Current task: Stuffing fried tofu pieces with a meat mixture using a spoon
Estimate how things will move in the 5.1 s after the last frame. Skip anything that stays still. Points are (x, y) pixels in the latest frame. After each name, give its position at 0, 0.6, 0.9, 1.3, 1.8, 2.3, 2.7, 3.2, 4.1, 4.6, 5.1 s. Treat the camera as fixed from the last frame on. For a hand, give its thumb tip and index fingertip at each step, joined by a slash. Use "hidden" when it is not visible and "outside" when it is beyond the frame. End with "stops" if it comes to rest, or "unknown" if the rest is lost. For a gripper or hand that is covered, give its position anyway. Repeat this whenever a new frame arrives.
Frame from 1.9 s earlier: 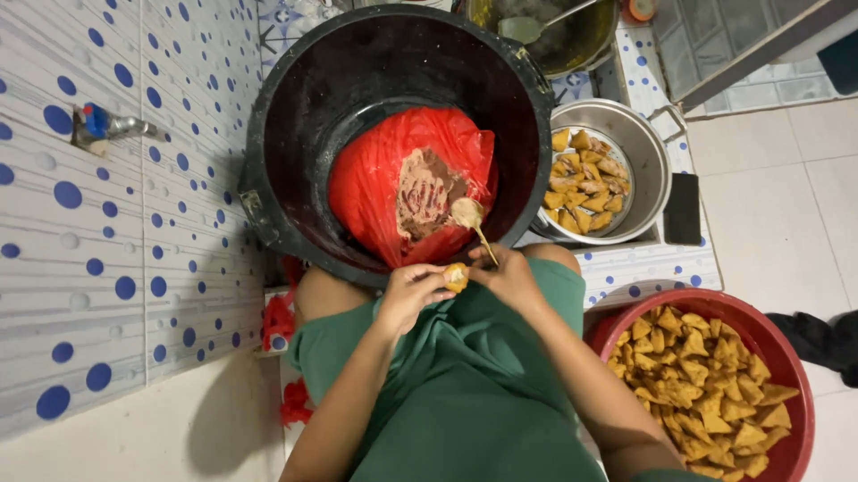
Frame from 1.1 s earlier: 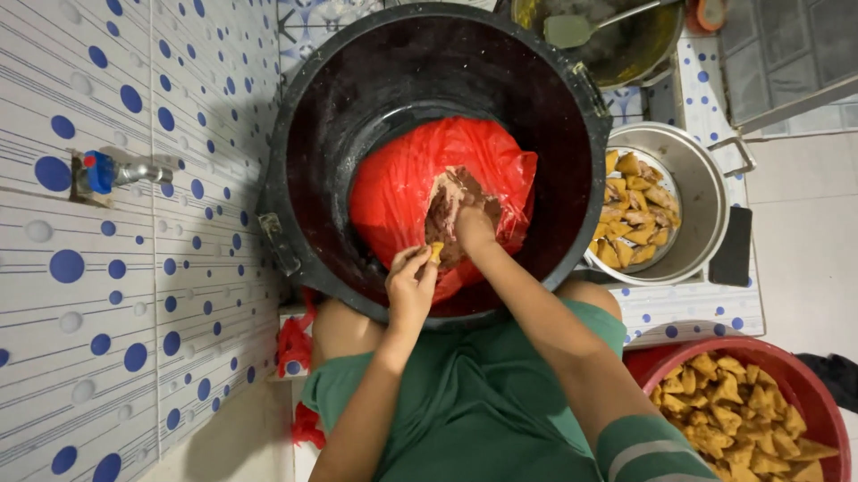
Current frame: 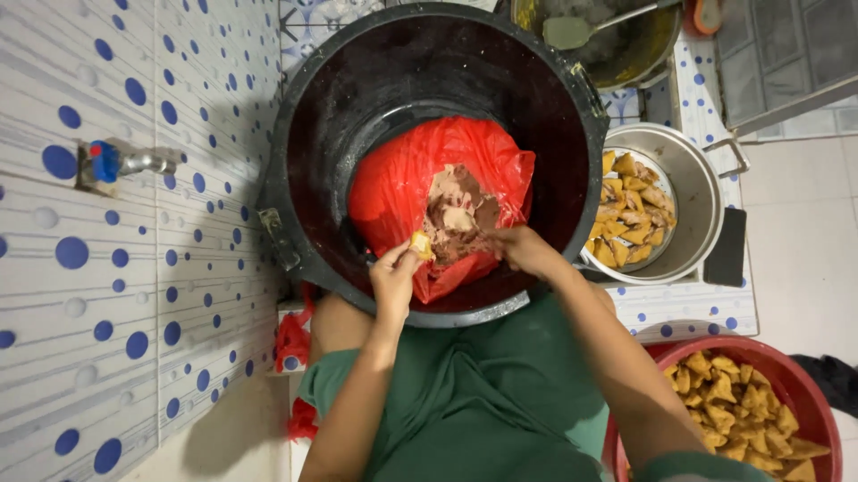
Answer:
small gold spoon: (472, 228) (492, 269) (501, 285) (508, 300) (530, 313) (519, 330) (532, 336) (536, 327) (554, 312) (603, 265) (641, 162)
fried tofu piece: (421, 245) (472, 279) (481, 291) (479, 301) (470, 285) (493, 305) (475, 299) (492, 329) (521, 337) (572, 298) (616, 176)
left hand: (418, 250)/(412, 238) (468, 278)/(464, 269) (470, 288)/(468, 283) (464, 297)/(465, 295) (468, 292)/(457, 272) (491, 316)/(480, 288) (468, 301)/(462, 280) (488, 329)/(490, 312) (513, 333)/(520, 318) (503, 290)/(500, 284) (494, 287)/(488, 274)
right hand: (499, 244)/(485, 238) (525, 307)/(514, 282) (535, 324)/(519, 298) (549, 343)/(529, 316) (557, 343)/(545, 328) (550, 353)/(535, 344) (566, 361)/(550, 347) (566, 358)/(546, 341) (541, 363)/(545, 323) (577, 312)/(591, 289) (607, 183)/(621, 183)

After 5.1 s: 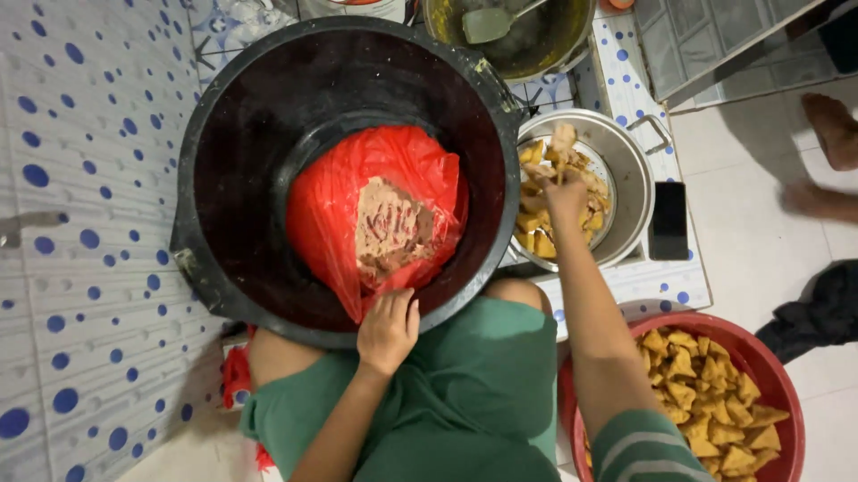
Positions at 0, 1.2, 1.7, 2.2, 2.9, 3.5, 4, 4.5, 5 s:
small gold spoon: (562, 155) (667, 382) (645, 378) (630, 371) (487, 341) (475, 346) (461, 337) (437, 317) (407, 259)
fried tofu piece: hidden hidden hidden (583, 372) (441, 375) (431, 386) (423, 371) (404, 353) (386, 297)
left hand: (418, 303)/(412, 291) (417, 310)/(415, 303) (411, 308)/(409, 302) (461, 345)/(466, 337) (448, 400)/(434, 356) (426, 392)/(431, 366) (412, 368)/(414, 362) (393, 348)/(394, 334) (380, 298)/(381, 290)
right hand: (533, 180)/(547, 177) (629, 390)/(642, 401) (626, 391)/(633, 397) (581, 379)/(608, 402) (444, 388)/(462, 372) (437, 392)/(444, 379) (432, 374)/(437, 366) (414, 353)/(415, 348) (394, 295)/(401, 286)

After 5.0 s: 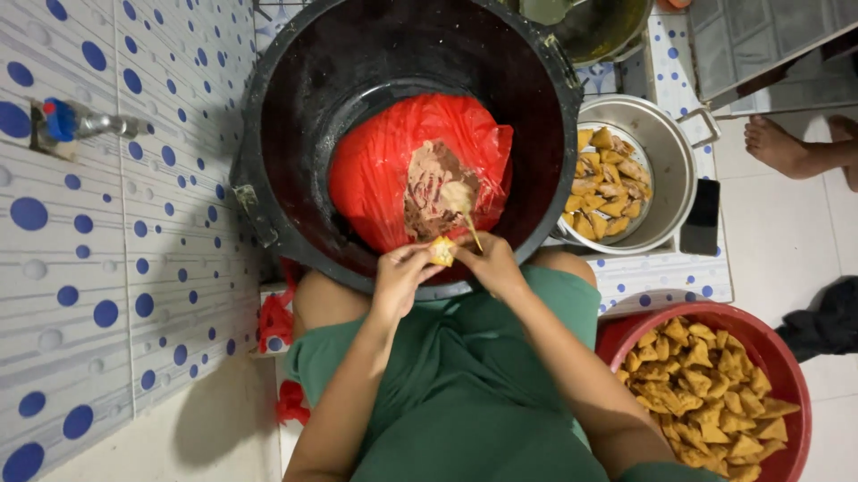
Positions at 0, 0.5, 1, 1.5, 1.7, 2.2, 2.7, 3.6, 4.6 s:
small gold spoon: (466, 216) (444, 180) (445, 184) (446, 188) (447, 190) (464, 231) (468, 247) (496, 268) (492, 277)
fried tofu piece: (441, 252) (403, 221) (402, 220) (400, 221) (399, 219) (430, 233) (450, 254) (457, 247) (465, 258)
left hand: (436, 251)/(434, 246) (399, 230)/(395, 218) (397, 227)/(393, 217) (395, 226)/(392, 217) (393, 227)/(388, 217) (424, 235)/(421, 230) (442, 246)/(443, 247) (452, 250)/(446, 233) (456, 255)/(454, 246)
right hand: (451, 249)/(456, 242) (448, 200)/(451, 201) (438, 201)/(440, 191) (427, 211)/(431, 206) (453, 219)/(458, 212) (490, 259)/(479, 242) (501, 284)/(487, 260) (525, 298)/(511, 283) (525, 304)/(506, 289)

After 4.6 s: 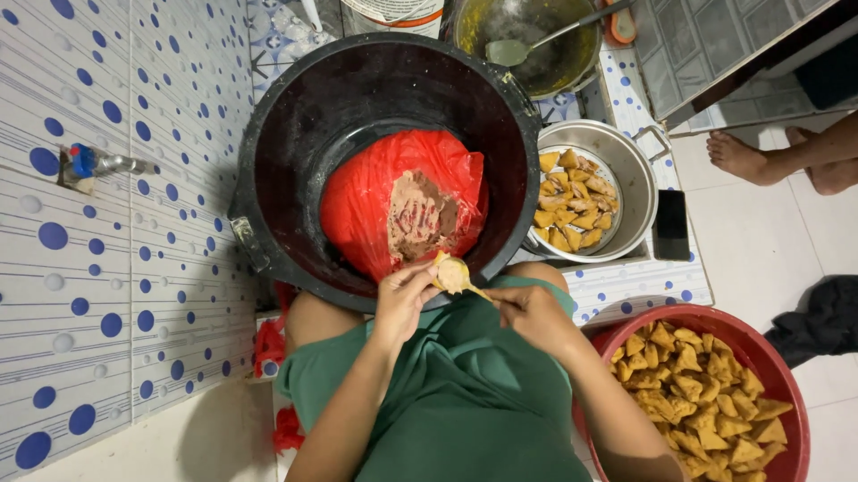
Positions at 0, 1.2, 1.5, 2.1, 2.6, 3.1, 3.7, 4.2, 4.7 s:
small gold spoon: (468, 285) (471, 281) (480, 289) (505, 295) (496, 318) (496, 310) (506, 300) (562, 258) (628, 160)
fried tofu piece: (444, 270) (453, 274) (449, 272) (456, 279) (465, 282) (461, 312) (485, 332) (541, 287) (603, 182)
left hand: (434, 268)/(433, 261) (438, 272)/(444, 266) (436, 270)/(441, 267) (442, 281)/(448, 273) (462, 291)/(458, 271) (460, 303)/(466, 294) (480, 320)/(490, 318) (471, 275)/(472, 276) (457, 259)/(448, 243)
right hand: (500, 308)/(482, 296) (499, 313)/(488, 293) (510, 322)/(498, 303) (540, 321)/(521, 309) (530, 341)/(514, 329) (534, 332)/(514, 318) (506, 355)/(504, 308) (552, 297)/(555, 277) (618, 186)/(630, 178)

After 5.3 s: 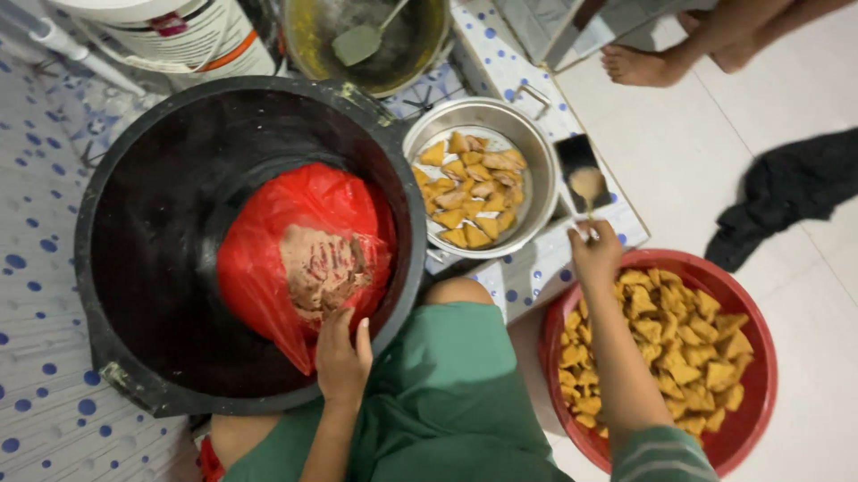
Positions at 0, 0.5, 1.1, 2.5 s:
small gold spoon: (589, 202) (661, 329) (660, 355) (447, 364)
fried tofu piece: hidden hidden (633, 364) (414, 399)
left hand: (363, 321)/(350, 309) (364, 324)/(353, 314) (345, 333)/(341, 321) (409, 414)/(406, 403)
right hand: (573, 229)/(579, 227) (633, 356)/(639, 351) (617, 362)/(631, 354) (412, 409)/(423, 391)

